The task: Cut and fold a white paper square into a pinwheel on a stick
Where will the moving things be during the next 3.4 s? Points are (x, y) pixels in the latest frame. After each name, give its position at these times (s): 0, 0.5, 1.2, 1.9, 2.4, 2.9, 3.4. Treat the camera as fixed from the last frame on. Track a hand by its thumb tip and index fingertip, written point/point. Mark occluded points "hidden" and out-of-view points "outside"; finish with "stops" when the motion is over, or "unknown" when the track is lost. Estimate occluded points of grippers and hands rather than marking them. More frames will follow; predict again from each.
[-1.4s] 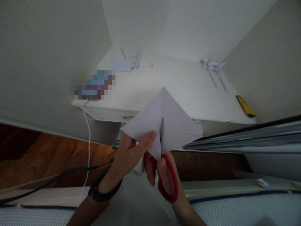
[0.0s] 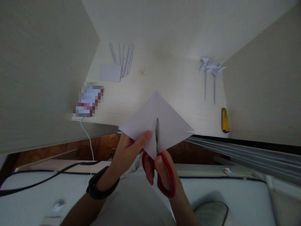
white creased paper square: (156, 124) (150, 118) (150, 116) (146, 117) (146, 113) (145, 105) (139, 91)
red-handled scissors: (158, 155) (150, 152) (160, 147) (161, 146) (156, 144) (157, 140) (156, 130)
left hand: (151, 131)/(146, 128) (143, 125)/(141, 127) (148, 124)/(145, 130) (146, 124)/(143, 132) (144, 121)/(141, 126) (142, 114)/(140, 116) (134, 102)/(133, 106)
right hand: (156, 155)/(144, 152) (148, 153)/(138, 156) (156, 147)/(147, 150) (154, 147)/(152, 156) (153, 145)/(142, 148) (153, 140)/(146, 146) (153, 132)/(143, 141)

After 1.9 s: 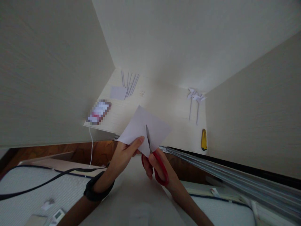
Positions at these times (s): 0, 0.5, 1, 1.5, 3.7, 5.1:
white creased paper square: (143, 131) (144, 128) (144, 123) (141, 114) (130, 116) hidden
red-handled scissors: (152, 154) (148, 152) (149, 149) (150, 142) (137, 133) (150, 118)
left hand: (143, 136)/(140, 142) (142, 134)/(138, 137) (142, 130)/(139, 130) (138, 122)/(135, 122) (129, 121)/(126, 123) unknown
right hand: (147, 153)/(144, 161) (147, 151)/(138, 154) (147, 148)/(141, 153) (148, 143)/(140, 148) (136, 131)/(133, 142) (147, 120)/(145, 124)

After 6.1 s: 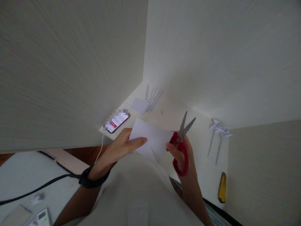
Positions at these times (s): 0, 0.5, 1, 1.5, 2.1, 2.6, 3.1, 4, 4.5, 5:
white creased paper square: (151, 142) (151, 151) (149, 141) (161, 131) (162, 125) (149, 118) (147, 116) (151, 118) stops
red-handled scissors: (180, 140) (181, 139) (175, 142) (189, 143) (182, 146) (167, 154) (164, 154) (160, 156) stops
left hand: (150, 138)/(150, 139) (150, 149)/(149, 146) (146, 134)/(146, 124) (162, 163)/(163, 156) (165, 142)/(161, 147) (152, 132)/(148, 141) (150, 132)/(145, 139) (152, 133)/(147, 141) stops
right hand: (166, 144)/(173, 141) (167, 142)/(174, 140) (163, 145)/(169, 143) (176, 139)/(179, 140) (169, 142)/(174, 141) (168, 157)/(160, 153) unknown

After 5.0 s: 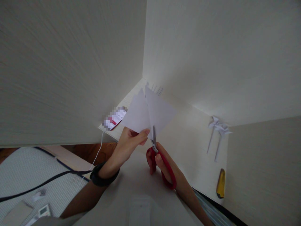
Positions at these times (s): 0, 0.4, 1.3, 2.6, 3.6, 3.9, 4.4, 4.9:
white creased paper square: (149, 113) (148, 113) (150, 113) (154, 114) (162, 110) (164, 110) (163, 110) (162, 111)
red-handled scissors: (156, 151) (156, 151) (158, 149) (161, 150) (166, 152) stops
left hand: (149, 129)/(144, 136) (149, 129)/(143, 138) (152, 129)/(146, 139) (154, 132)/(150, 146) (161, 132)/(154, 146) (162, 133)/(155, 147) stops
right hand: (157, 154)/(151, 158) (157, 154)/(152, 158) (158, 152)/(153, 157) (160, 154)/(156, 157) (167, 155)/(158, 158) (168, 157)/(159, 159) stops

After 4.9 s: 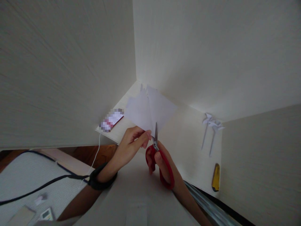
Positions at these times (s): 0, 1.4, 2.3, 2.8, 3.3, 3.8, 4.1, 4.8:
right hand: (156, 152)/(150, 156) (155, 153)/(149, 156) (151, 151)/(150, 155) (148, 151)/(149, 152) stops

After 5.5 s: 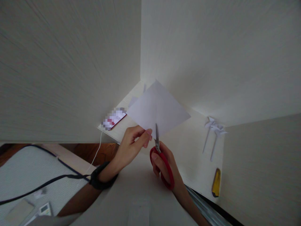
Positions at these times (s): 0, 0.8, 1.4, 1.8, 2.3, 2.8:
white creased paper square: (158, 110) (162, 116) stops
right hand: (150, 152)/(153, 155) (160, 153)/(150, 154) (159, 151)/(151, 154) stops

